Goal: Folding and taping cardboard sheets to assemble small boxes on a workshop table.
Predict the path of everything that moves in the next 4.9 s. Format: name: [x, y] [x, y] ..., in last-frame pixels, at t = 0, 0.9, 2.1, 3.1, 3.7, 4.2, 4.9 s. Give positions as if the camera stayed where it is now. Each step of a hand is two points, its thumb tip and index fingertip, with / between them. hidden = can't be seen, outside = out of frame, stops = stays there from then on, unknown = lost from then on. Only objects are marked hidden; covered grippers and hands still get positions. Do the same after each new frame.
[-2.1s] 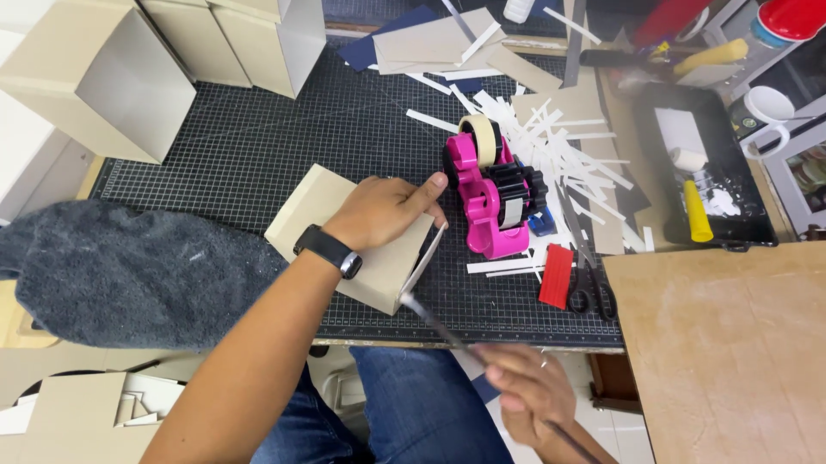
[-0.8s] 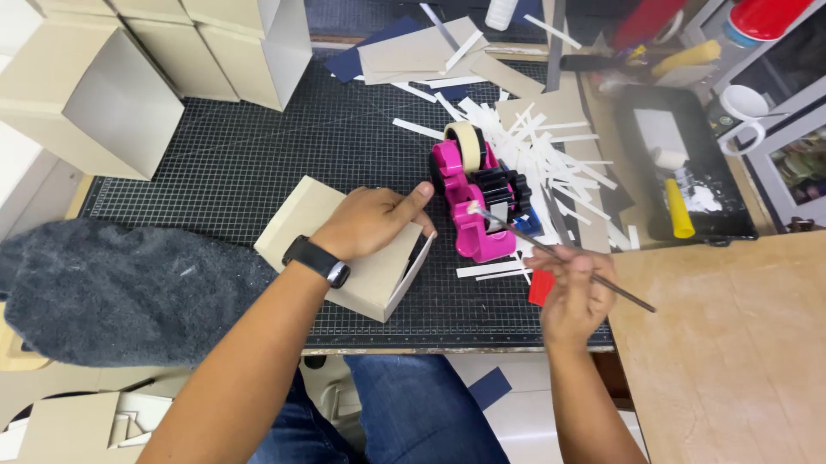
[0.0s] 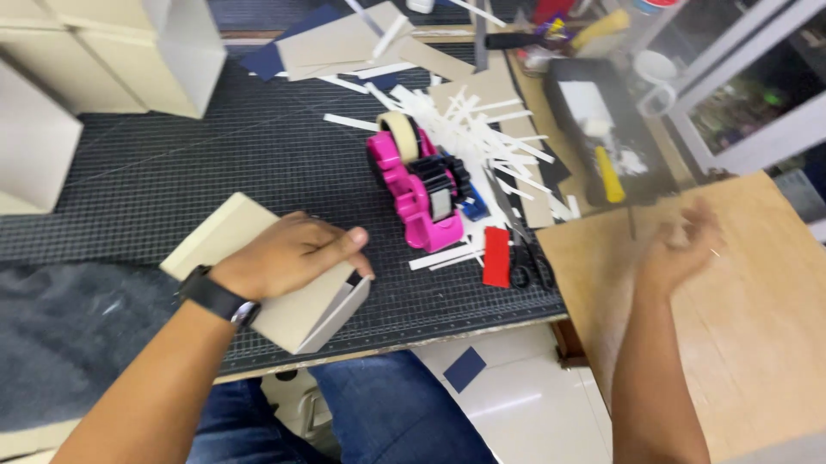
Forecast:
beige cardboard box: [268, 275] [291, 296] [292, 249] [300, 245] stops
left hand: [364, 235]/[370, 281] [376, 286]/[396, 262] [360, 223]/[377, 198] [122, 325]/[112, 292] [176, 369]/[138, 332] [43, 416]/outside [209, 365]/[161, 314]
right hand: [674, 224]/[694, 207] [347, 427]/[293, 382] [363, 298]/[401, 277] [192, 424]/[175, 358] [170, 379]/[136, 347] [176, 393]/[182, 326] [378, 336]/[409, 288]

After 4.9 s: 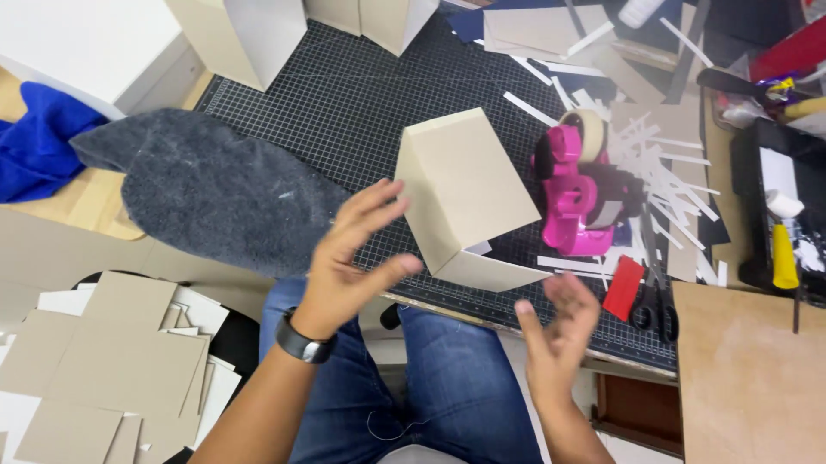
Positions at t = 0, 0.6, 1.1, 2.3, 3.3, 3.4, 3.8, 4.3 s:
beige cardboard box: [467, 197] [460, 187] [454, 182] [449, 180] stops
left hand: [416, 264]/[405, 204] [469, 255]/[475, 207] [458, 245]/[466, 202] [466, 239]/[474, 203] stops
right hand: [522, 307]/[569, 278] [503, 247]/[511, 219] [493, 235]/[502, 214] [499, 231]/[498, 214] [499, 230]/[498, 214] [498, 230]/[498, 214] [498, 230]/[498, 214] [498, 230]/[513, 218]

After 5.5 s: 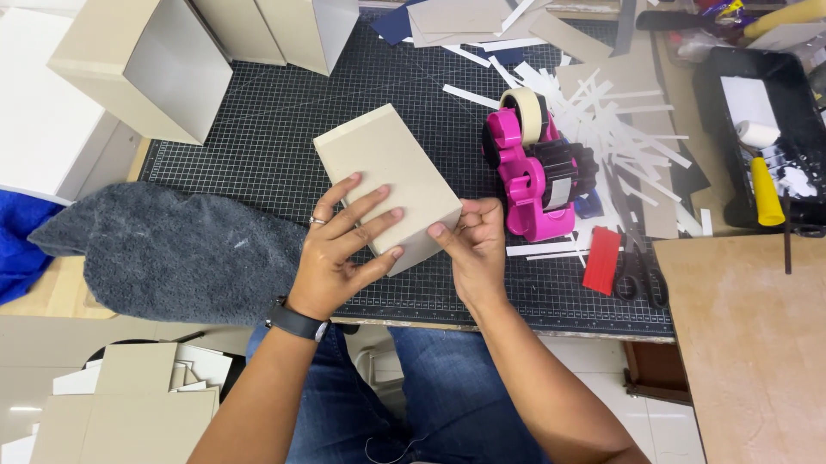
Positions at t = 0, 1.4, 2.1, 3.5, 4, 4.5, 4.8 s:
left hand: [405, 245]/[403, 215] [408, 246]/[406, 213] [407, 245]/[406, 214] [408, 249]/[406, 215] [407, 249]/[407, 215] [387, 230]/[398, 221] [382, 234]/[397, 220]
right hand: [434, 224]/[463, 206] [454, 216]/[470, 194] [459, 210]/[463, 200] [460, 204]/[459, 200] [459, 210]/[462, 195] [592, 188]/[608, 186] [562, 194]/[572, 190]

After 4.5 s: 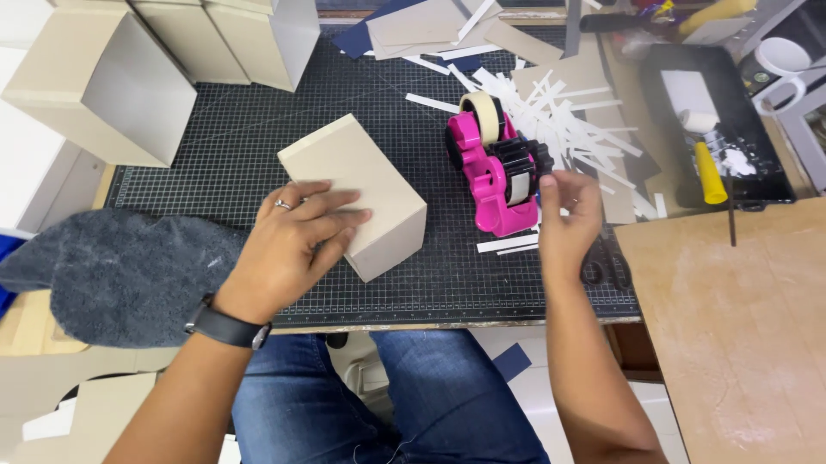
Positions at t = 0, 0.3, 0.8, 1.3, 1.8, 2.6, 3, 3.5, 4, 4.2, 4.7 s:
piece of masking tape: [519, 188] [518, 187] [505, 195] [373, 243] [371, 242] [369, 246] [368, 242] [369, 243] [372, 239] stops
left hand: [353, 232]/[363, 223] [348, 237]/[363, 223] [349, 246]/[362, 223] [341, 231]/[361, 222] [349, 235]/[360, 224] [367, 233]/[364, 218] [349, 251]/[361, 223] [356, 235]/[365, 223] [364, 241]/[366, 220] [370, 243]/[366, 222] [378, 247]/[366, 219]
right hand: [547, 178]/[560, 176] [522, 187]/[531, 183] [515, 197]/[514, 202] [396, 269]/[382, 247] [392, 269]/[379, 248] [385, 262]/[377, 252] [373, 249]/[373, 256] [373, 247]/[375, 255] [373, 245]/[374, 254] [375, 249]/[372, 252] [412, 276]/[410, 263]

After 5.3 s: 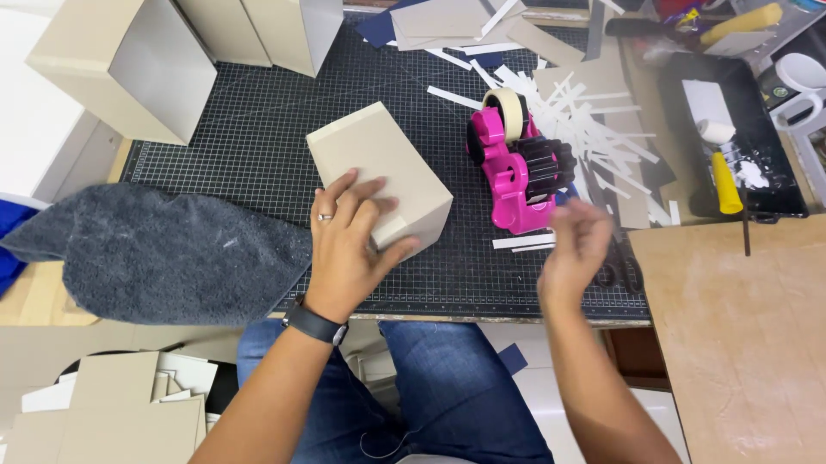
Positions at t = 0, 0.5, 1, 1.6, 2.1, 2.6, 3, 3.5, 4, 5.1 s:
piece of masking tape: hidden hidden [545, 188] [545, 188] [547, 170] [441, 212] stops
left hand: [418, 242]/[394, 208] [424, 253]/[411, 199] [422, 200]/[413, 204] [409, 204]/[418, 197] [404, 206]/[424, 198] [429, 190]/[425, 196] [442, 193]/[425, 198] [445, 195]/[424, 197] [447, 194]/[425, 198] [449, 203]/[426, 201]
right hand: [562, 210]/[578, 201] [576, 123]/[555, 130] [557, 127]/[545, 137] [566, 157]/[576, 164] [554, 174]/[556, 171] [457, 238]/[446, 219] [454, 236]/[443, 218] [456, 233]/[443, 216] [455, 234]/[443, 217] [454, 223]/[447, 221]

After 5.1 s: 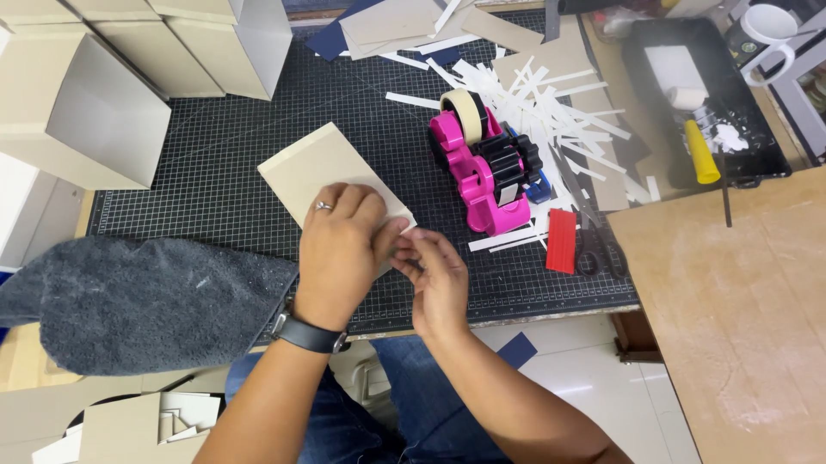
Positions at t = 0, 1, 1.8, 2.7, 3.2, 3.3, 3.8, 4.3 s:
piece of masking tape: [508, 193] [508, 193] [505, 203] [374, 243] [378, 245] [377, 246] [375, 242] hidden
left hand: [405, 217]/[381, 218] [391, 265]/[381, 219] [357, 230]/[366, 226] [366, 227]/[367, 220] [380, 220]/[365, 218] [377, 227]/[365, 218] [385, 239]/[368, 218] [386, 236]/[368, 215]
right hand: [418, 234]/[411, 233] [389, 233]/[397, 226] [508, 206]/[513, 207] [401, 268]/[384, 245] [401, 268]/[386, 245] [402, 269]/[386, 247] [415, 272]/[390, 249] [546, 236]/[582, 215]

